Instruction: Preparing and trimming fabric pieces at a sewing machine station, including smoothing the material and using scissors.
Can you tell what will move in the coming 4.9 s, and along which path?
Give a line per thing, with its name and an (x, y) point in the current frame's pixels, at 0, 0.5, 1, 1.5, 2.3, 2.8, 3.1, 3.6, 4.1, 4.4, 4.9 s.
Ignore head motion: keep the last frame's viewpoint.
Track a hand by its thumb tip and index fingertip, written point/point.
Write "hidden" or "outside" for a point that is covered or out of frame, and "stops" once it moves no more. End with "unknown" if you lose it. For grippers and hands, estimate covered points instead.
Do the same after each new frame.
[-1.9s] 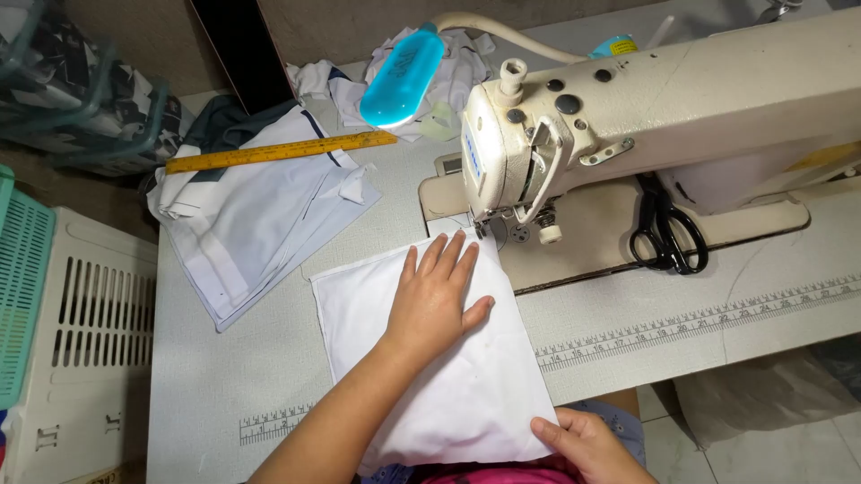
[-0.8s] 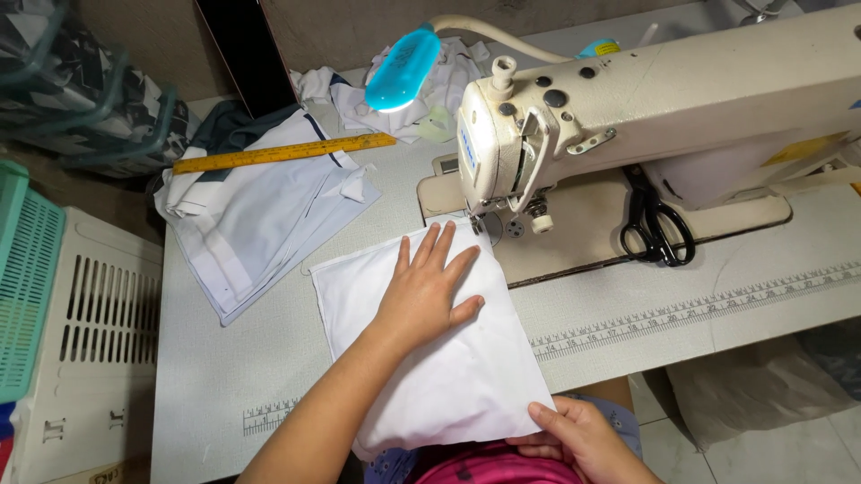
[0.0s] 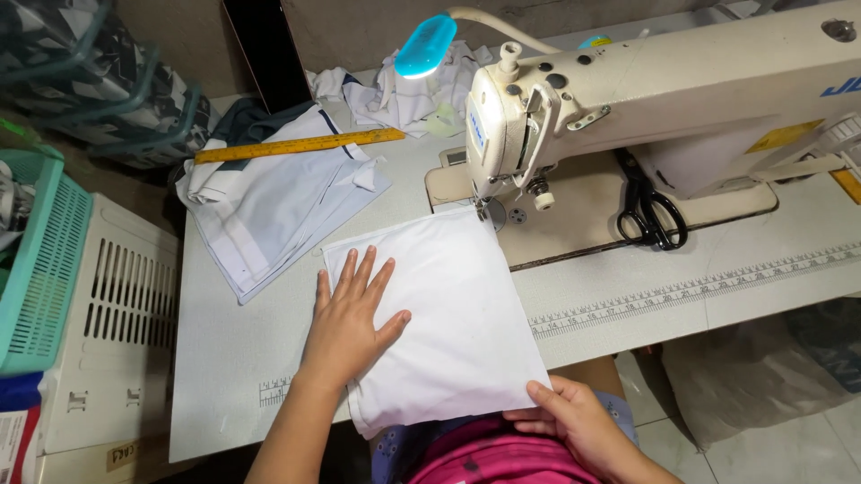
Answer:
left hand: (407, 312)/(391, 260) (407, 312)/(392, 259) (407, 311)/(391, 257) (443, 306)/(421, 246) stops

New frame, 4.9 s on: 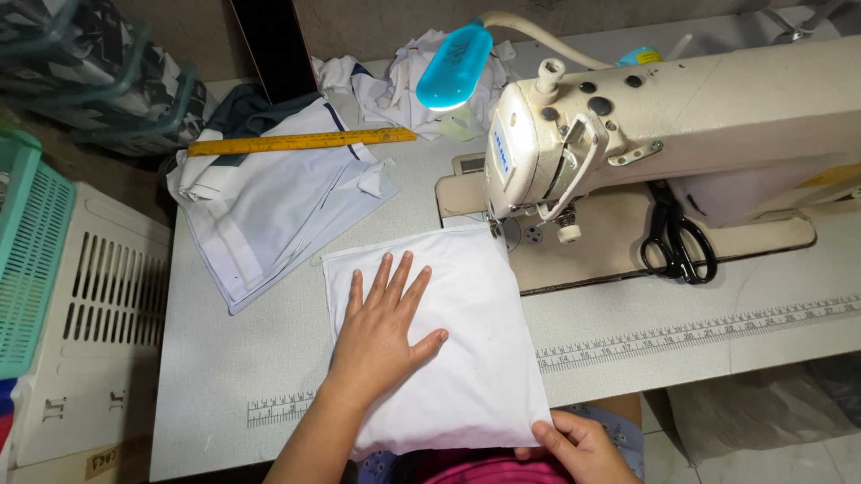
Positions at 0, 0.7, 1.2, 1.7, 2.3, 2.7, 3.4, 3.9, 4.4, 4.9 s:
left hand: (445, 332)/(428, 267) (447, 337)/(429, 270) (446, 338)/(429, 271) (447, 339)/(429, 274) (447, 337)/(429, 274) (460, 222)/(467, 213) (419, 205)/(426, 196) (447, 316)/(433, 257) stops

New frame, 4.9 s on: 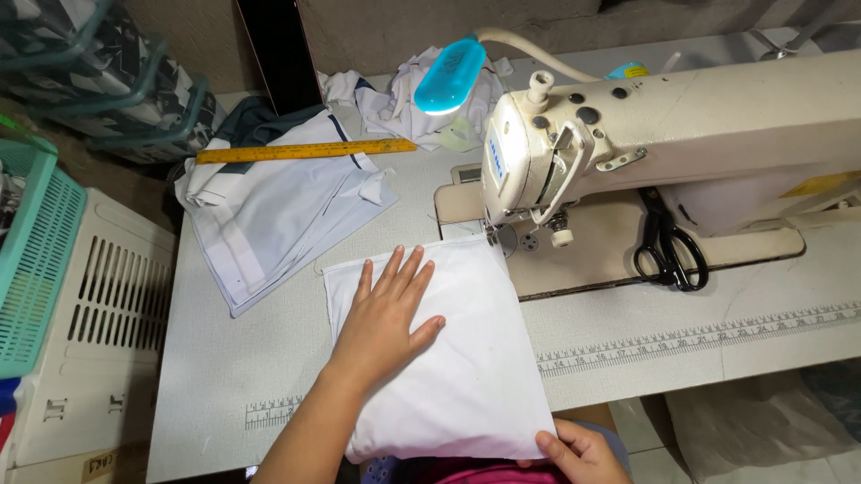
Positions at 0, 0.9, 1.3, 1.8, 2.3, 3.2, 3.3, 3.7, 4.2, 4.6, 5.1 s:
left hand: (442, 319)/(432, 263) (436, 354)/(420, 285) (431, 353)/(416, 288) stops
right hand: (539, 435)/(521, 434) (554, 441)/(550, 435) (536, 448)/(554, 445) (542, 428)/(554, 426) (543, 429)/(546, 433) (544, 442)/(557, 428) (545, 446)/(540, 430) stops

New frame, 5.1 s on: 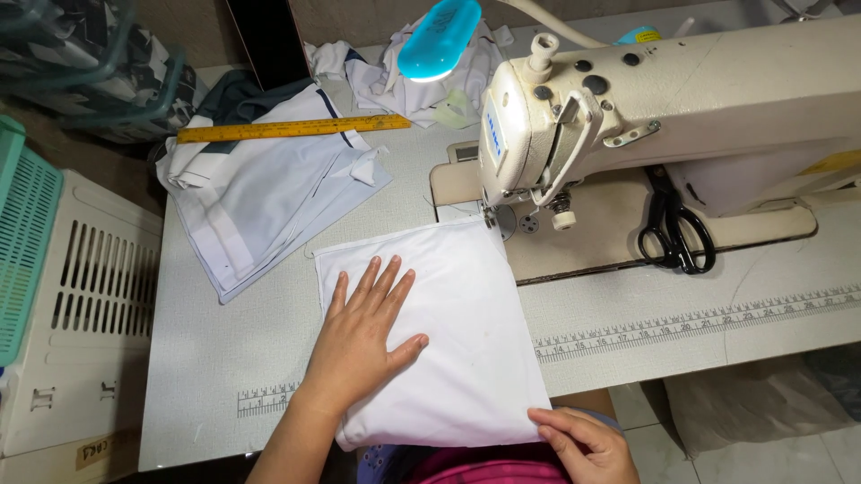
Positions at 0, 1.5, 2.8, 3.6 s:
white fabric square: (430, 336) (413, 284) (403, 226) (391, 207)
left hand: (424, 338)/(412, 272) (406, 272)/(393, 212) (480, 254)/(470, 198) (467, 226)/(453, 172)
right hand: (541, 430)/(534, 412) (522, 354)/(505, 314) (513, 286)/(500, 263) (516, 283)/(494, 257)

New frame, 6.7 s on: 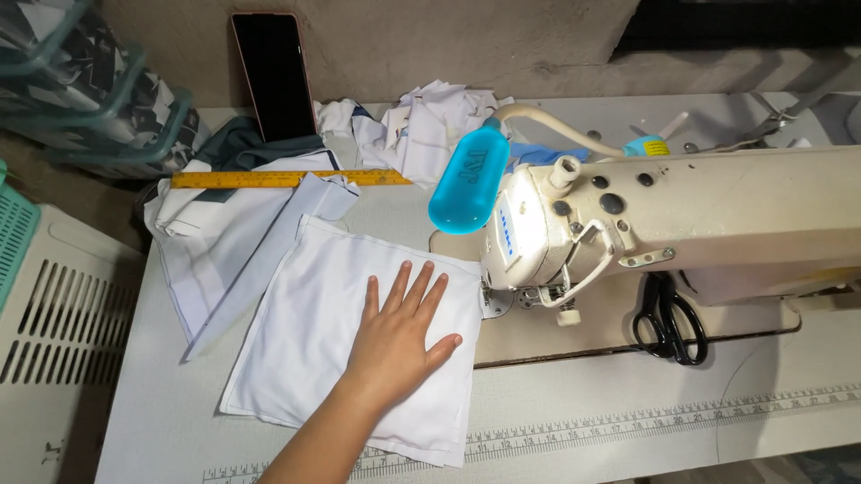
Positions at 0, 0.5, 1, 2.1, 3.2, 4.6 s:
white fabric square: (363, 340) (360, 340) (343, 366) (338, 367) (340, 368) (348, 394)
black scissors: (665, 312) (665, 312) (665, 312) (593, 448) (501, 395) (682, 324)
left hand: (458, 337)/(443, 277) (457, 336)/(440, 282) (429, 368)/(411, 300) (435, 289)/(434, 281) (437, 292)/(433, 287) (464, 323)/(459, 321)

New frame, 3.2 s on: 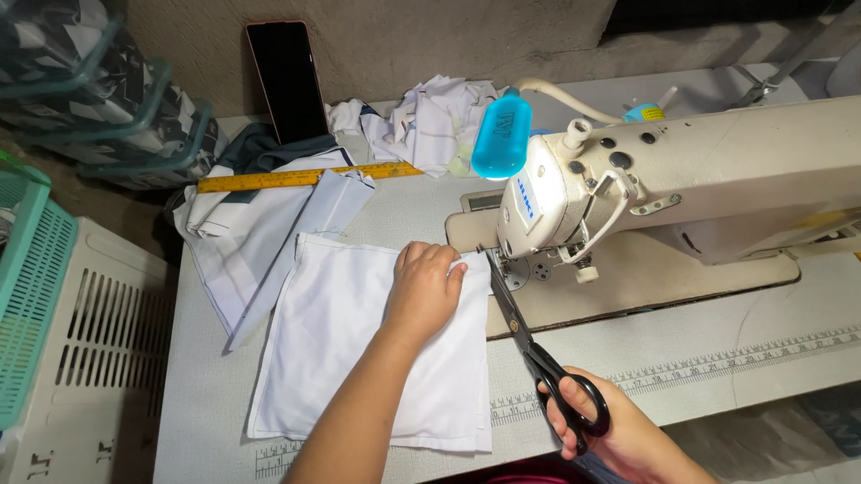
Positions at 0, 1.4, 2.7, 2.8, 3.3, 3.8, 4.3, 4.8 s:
white fabric square: (377, 344) (389, 365) (442, 386) stops
black scissors: (533, 352) (694, 278) stops
left hand: (461, 266)/(456, 263) (491, 291)/(485, 291) (468, 353)/(447, 294) (481, 352)/(464, 292) (484, 356)/(465, 294) (485, 348)/(464, 287) (486, 348)/(464, 292) (488, 357)/(465, 298)
right hand: (562, 378)/(539, 394) (569, 355)/(562, 334) (518, 350)/(521, 288) (517, 350)/(520, 290) (522, 341)/(517, 281) (524, 331)/(521, 285) (525, 328)/(523, 293) (538, 336)/(537, 297)

